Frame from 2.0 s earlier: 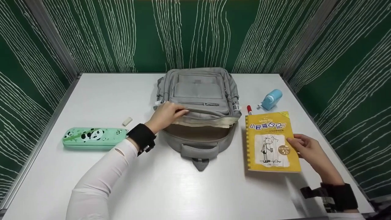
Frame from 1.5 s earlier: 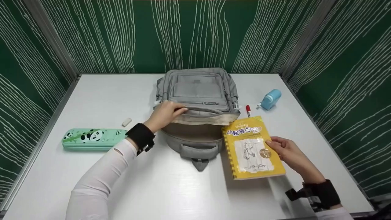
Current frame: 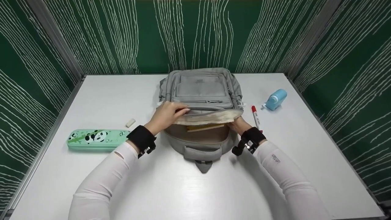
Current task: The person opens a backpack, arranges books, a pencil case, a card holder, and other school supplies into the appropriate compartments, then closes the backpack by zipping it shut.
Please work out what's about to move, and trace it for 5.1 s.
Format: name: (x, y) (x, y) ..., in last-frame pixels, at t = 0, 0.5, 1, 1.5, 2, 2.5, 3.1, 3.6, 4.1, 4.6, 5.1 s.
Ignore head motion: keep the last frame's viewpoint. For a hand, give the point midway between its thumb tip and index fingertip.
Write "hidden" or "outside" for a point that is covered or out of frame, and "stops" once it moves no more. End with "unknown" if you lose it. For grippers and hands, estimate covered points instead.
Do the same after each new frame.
left hand: (198, 109) (197, 108) (197, 108) (197, 113) (197, 125) (196, 127) stops

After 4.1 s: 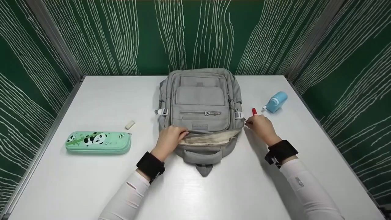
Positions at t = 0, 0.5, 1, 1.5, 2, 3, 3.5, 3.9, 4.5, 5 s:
left hand: (196, 130) (196, 130) (196, 130) (196, 131) (198, 130) (205, 126) (207, 125) (212, 125) (207, 131) (176, 125)
right hand: (255, 123) (253, 136) (246, 145) (229, 155) (228, 155) (230, 152) (236, 149) (239, 146) (234, 149) (234, 149)

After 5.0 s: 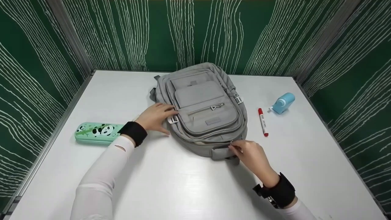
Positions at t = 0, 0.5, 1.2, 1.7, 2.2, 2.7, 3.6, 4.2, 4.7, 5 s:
left hand: (182, 121) (176, 117) (179, 119) (193, 128) (194, 133) (174, 127) (183, 129) (188, 137) stops
right hand: (239, 147) (239, 147) (247, 143) (243, 144) (244, 144) (245, 144) (242, 147) (229, 153) (217, 152) (214, 152)

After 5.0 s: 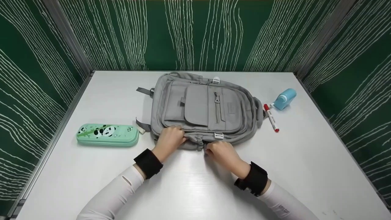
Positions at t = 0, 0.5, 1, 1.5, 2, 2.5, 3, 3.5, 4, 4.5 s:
left hand: (191, 136) (192, 139) (191, 139) (182, 133) (174, 117) (195, 130) (206, 133) (195, 123) (187, 118) (188, 118)
right hand: (216, 150) (231, 131) (246, 121) (237, 128) (226, 139) (239, 128) (243, 122) (235, 128) (227, 131) (232, 127)

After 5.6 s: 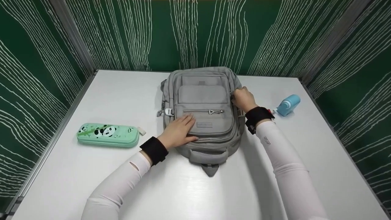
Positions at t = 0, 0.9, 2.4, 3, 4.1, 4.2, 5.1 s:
right hand: (243, 99) (240, 100) (244, 103) (248, 106) (250, 113) (250, 116) (245, 139)

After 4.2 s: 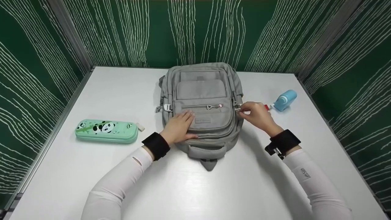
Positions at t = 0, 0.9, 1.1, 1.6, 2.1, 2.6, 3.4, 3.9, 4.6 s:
right hand: (247, 111) (243, 133) (243, 134) (247, 132) (247, 130) stops

